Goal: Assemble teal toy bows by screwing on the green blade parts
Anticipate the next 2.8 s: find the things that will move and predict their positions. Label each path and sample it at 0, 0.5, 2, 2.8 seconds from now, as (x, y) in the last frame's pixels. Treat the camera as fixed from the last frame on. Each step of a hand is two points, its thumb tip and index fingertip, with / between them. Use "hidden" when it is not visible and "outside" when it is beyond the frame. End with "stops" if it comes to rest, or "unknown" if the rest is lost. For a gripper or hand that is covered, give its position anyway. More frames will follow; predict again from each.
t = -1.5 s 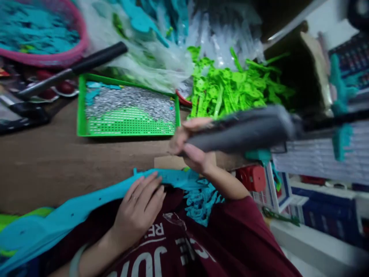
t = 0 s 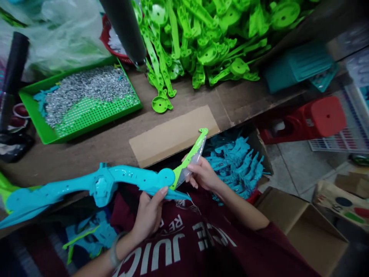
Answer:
teal toy bow with green blades: (103, 183) (98, 181) (137, 165) (126, 171)
left hand: (167, 185)/(165, 182) (165, 183)/(164, 181) (83, 211)/(92, 209) (186, 164)/(185, 162)
right hand: (187, 164)/(184, 162) (182, 163)/(182, 159) (230, 132)/(239, 122) (192, 136)/(197, 135)

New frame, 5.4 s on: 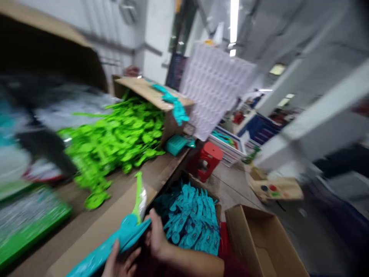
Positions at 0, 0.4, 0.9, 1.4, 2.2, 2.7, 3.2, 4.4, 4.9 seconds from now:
teal toy bow with green blades: (98, 258) outside outside outside hidden hidden (75, 275) outside outside
gray electric screwdriver: (46, 146) (46, 146) (46, 146) (46, 146) (46, 146) (46, 146) (57, 142) outside outside
right hand: (155, 205)/(153, 220) outside outside unknown

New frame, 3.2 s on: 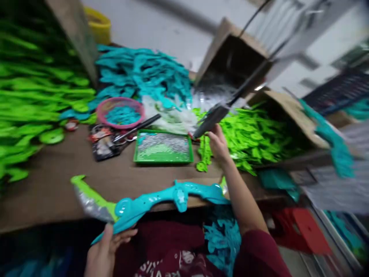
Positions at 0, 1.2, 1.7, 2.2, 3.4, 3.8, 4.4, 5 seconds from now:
teal toy bow with green blades: (180, 195) (166, 191) (149, 196) (155, 192) (153, 187) (124, 198) (121, 197) (108, 181)
gray electric screwdriver: (212, 120) (158, 133) (151, 138) (142, 147) (157, 134) (124, 174) (147, 180) (128, 152)
left hand: (116, 223)/(126, 224) (109, 226)/(127, 224) (107, 223)/(125, 223) (110, 224)/(128, 220) (120, 216)/(126, 223) (120, 214)/(125, 222) (120, 216)/(125, 221) (94, 223)/(81, 224)
right hand: (203, 130)/(196, 127) (144, 138)/(146, 133) unknown

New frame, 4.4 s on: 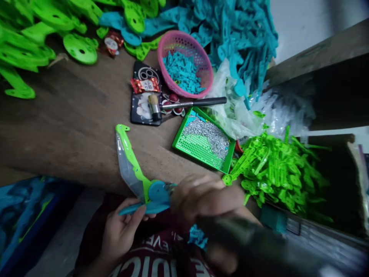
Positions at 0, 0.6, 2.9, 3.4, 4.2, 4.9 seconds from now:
teal toy bow with green blades: (164, 195) (202, 218) (202, 191) (210, 195) (214, 205) (177, 193)
gray electric screwdriver: (259, 246) (332, 244) hidden (248, 133) (270, 148) (245, 242)
left hand: (144, 202)/(144, 204) (120, 205)/(107, 204) (147, 225)/(165, 214) (170, 210)/(180, 195) (171, 196)/(169, 176) (170, 198)/(168, 177)
right hand: (192, 198)/(181, 187) (335, 272)/(328, 206) unknown

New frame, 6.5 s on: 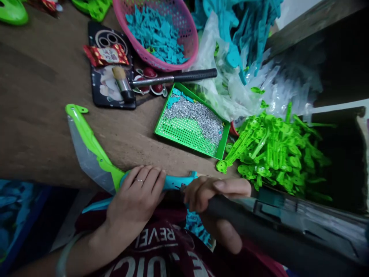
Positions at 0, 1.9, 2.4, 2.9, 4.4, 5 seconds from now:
teal toy bow with green blades: (186, 182) (191, 184) (191, 185) (180, 186) (184, 191) (184, 191)
gray electric screwdriver: (277, 225) (353, 188) (301, 232) (364, 243) (275, 135) (286, 137)
left hand: (163, 185)/(165, 173) (197, 212)/(201, 200) (189, 205)/(197, 196) (177, 216)/(188, 212) (199, 119)/(196, 122) (200, 141)/(197, 137)
right hand: (224, 241)/(232, 196) (291, 170)/(292, 153) (260, 217)/(267, 199) (307, 229)/(305, 206) (236, 129)/(246, 120) (249, 132)/(259, 123)

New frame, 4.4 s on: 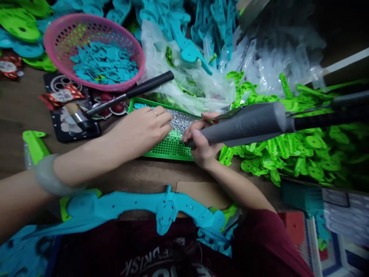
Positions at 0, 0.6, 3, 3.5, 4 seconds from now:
teal toy bow with green blades: (167, 210) (167, 210) (167, 210) (167, 210) (160, 201)
left hand: (164, 127)/(163, 131) (163, 152)/(163, 148) (229, 238)/(214, 255) (230, 240)/(225, 235) (216, 239)/(216, 207)
right hand: (193, 130)/(205, 117) (201, 132)/(213, 117) outside unknown

